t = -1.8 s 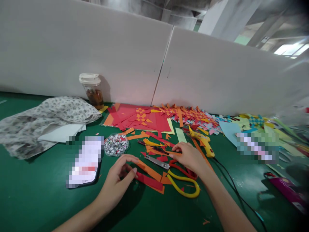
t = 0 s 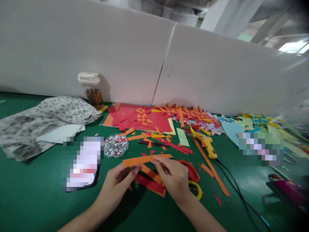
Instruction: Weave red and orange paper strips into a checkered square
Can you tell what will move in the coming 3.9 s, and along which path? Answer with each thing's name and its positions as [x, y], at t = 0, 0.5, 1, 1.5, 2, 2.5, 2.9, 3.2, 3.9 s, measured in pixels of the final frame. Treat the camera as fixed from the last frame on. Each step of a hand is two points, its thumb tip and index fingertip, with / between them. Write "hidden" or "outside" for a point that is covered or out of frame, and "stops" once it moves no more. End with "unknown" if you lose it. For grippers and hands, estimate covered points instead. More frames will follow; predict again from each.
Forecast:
orange paper strip: [147, 159] [155, 162] [148, 170] [168, 149] [143, 161] [137, 164] [137, 167] stops
left hand: [138, 169]/[140, 167] [136, 169]/[142, 168] [146, 182]/[142, 163] [144, 179]/[147, 178] [136, 167]/[143, 170] [139, 168]/[138, 173] [137, 165]/[136, 169] [135, 163]/[134, 170] [132, 161]/[136, 166]
right hand: [158, 161]/[154, 159] [162, 160]/[160, 158] [156, 166]/[150, 163] [166, 153]/[163, 160] [144, 177]/[149, 178] [143, 181]/[146, 168] [143, 179]/[143, 170] [142, 178]/[142, 174] [143, 176]/[143, 174]

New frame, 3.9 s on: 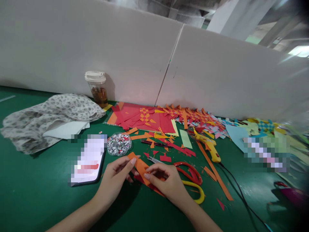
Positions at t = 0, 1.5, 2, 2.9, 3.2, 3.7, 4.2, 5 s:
orange paper strip: [140, 168] [139, 159] [152, 162] [153, 166] [150, 160] [152, 164] [151, 178] [151, 178]
red paper strip: [179, 148] [179, 148] [179, 148] [179, 148] [179, 148] [171, 145] [170, 145] [178, 139]
left hand: [136, 160]/[139, 165] [134, 161]/[137, 161] [146, 177]/[148, 179] [146, 176]/[143, 174] [139, 163]/[137, 159] [137, 163]/[137, 163] [137, 167]/[139, 156] [133, 165]/[134, 163]
right hand: [145, 176]/[146, 174] [156, 162]/[153, 162] [152, 170]/[159, 153] [164, 155]/[167, 149] [165, 156]/[167, 151] [182, 146]/[183, 146] [184, 150]/[179, 143] [188, 145]/[186, 144]

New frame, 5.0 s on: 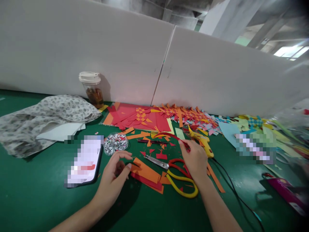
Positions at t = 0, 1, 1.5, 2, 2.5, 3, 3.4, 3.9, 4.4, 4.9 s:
red paper strip: [173, 137] [137, 171] [138, 180] [144, 167] [142, 165] [153, 163] [152, 162] stops
left hand: [129, 163]/[130, 162] [139, 170]/[141, 168] [140, 168]/[143, 166] [145, 178]/[146, 189] [145, 183]/[146, 189] [144, 176]/[146, 184] [142, 171]/[145, 171] [142, 173]/[146, 171] [141, 170]/[144, 169] [141, 172]/[146, 167]
right hand: [182, 142]/[181, 141] [148, 172]/[148, 171] [143, 180]/[137, 179] [146, 167]/[148, 168] [143, 169]/[146, 157] [151, 163]/[157, 150] [157, 155]/[157, 158] [158, 154]/[159, 155] [160, 154]/[162, 149] [160, 155]/[162, 148]

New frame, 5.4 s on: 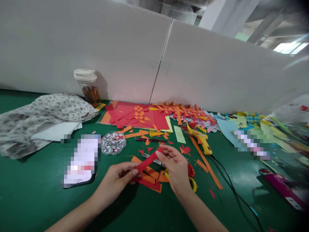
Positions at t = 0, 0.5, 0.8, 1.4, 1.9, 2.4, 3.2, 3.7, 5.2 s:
orange paper strip: [147, 178] [147, 178] [147, 178] [147, 178] [147, 178] [147, 178] [144, 173] [147, 166] [150, 170]
red paper strip: [149, 160] [145, 156] [143, 154] [143, 152] [142, 154] [141, 156] [146, 162] [146, 161] [147, 167]
folded red paper strip: [148, 184] [148, 184] [148, 184] [148, 184] [148, 184] [148, 184] [145, 179] [144, 178] [142, 184]
folded orange paper strip: [154, 189] [154, 189] [154, 189] [154, 189] [154, 189] [154, 189] [150, 184] [151, 186] [149, 189]
left hand: [139, 170]/[144, 165] [132, 159]/[134, 158] [129, 157]/[129, 156] [126, 153]/[126, 147] [129, 155]/[128, 155] [128, 154]/[127, 158] [133, 171]/[136, 172] [133, 168]/[137, 165] [140, 184]/[137, 182]
right hand: [158, 153]/[161, 147] [158, 152]/[159, 148] [158, 152]/[159, 151] [156, 155]/[160, 151] [154, 155]/[156, 152] [154, 155]/[155, 155] [158, 150]/[162, 158] [156, 152]/[160, 160] [155, 165]/[150, 165]

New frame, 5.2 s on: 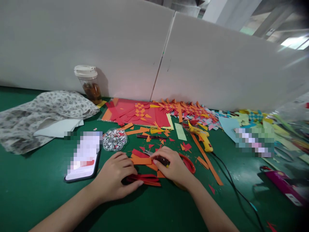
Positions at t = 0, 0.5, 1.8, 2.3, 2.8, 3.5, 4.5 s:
red paper strip: hidden hidden [141, 100] [158, 116] [157, 125] [160, 127] [141, 167]
left hand: [141, 179]/[138, 177] [139, 175]/[145, 164] [138, 179]/[145, 172] [138, 177]/[144, 171] [138, 174]/[143, 169] [137, 170]/[143, 168] [135, 170]/[138, 181]
right hand: [156, 161]/[151, 161] [160, 123]/[158, 118] [160, 94]/[164, 95] [173, 104]/[172, 105] [159, 115]/[158, 112] [174, 126]/[168, 122] [145, 166]/[147, 159]

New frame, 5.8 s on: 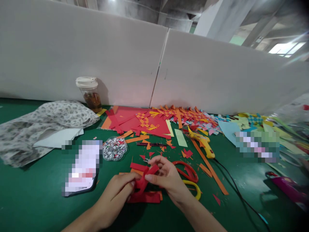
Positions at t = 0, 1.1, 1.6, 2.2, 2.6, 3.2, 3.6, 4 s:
red paper strip: [147, 177] [146, 162] [146, 163] [146, 163] [146, 162] [148, 164] [146, 160] [145, 161]
left hand: [135, 180]/[142, 189] [134, 166]/[135, 166] [135, 167]/[139, 165] [135, 168]/[140, 164] [133, 166]/[136, 165] [134, 167]/[137, 166] [133, 163]/[131, 165] [131, 164]/[127, 168]
right hand: [147, 177]/[151, 164] [156, 160]/[162, 153] [157, 160]/[164, 153] [158, 158]/[164, 153] [158, 159]/[163, 153] [168, 150]/[169, 144] [158, 158]/[161, 151] [157, 159]/[159, 154]

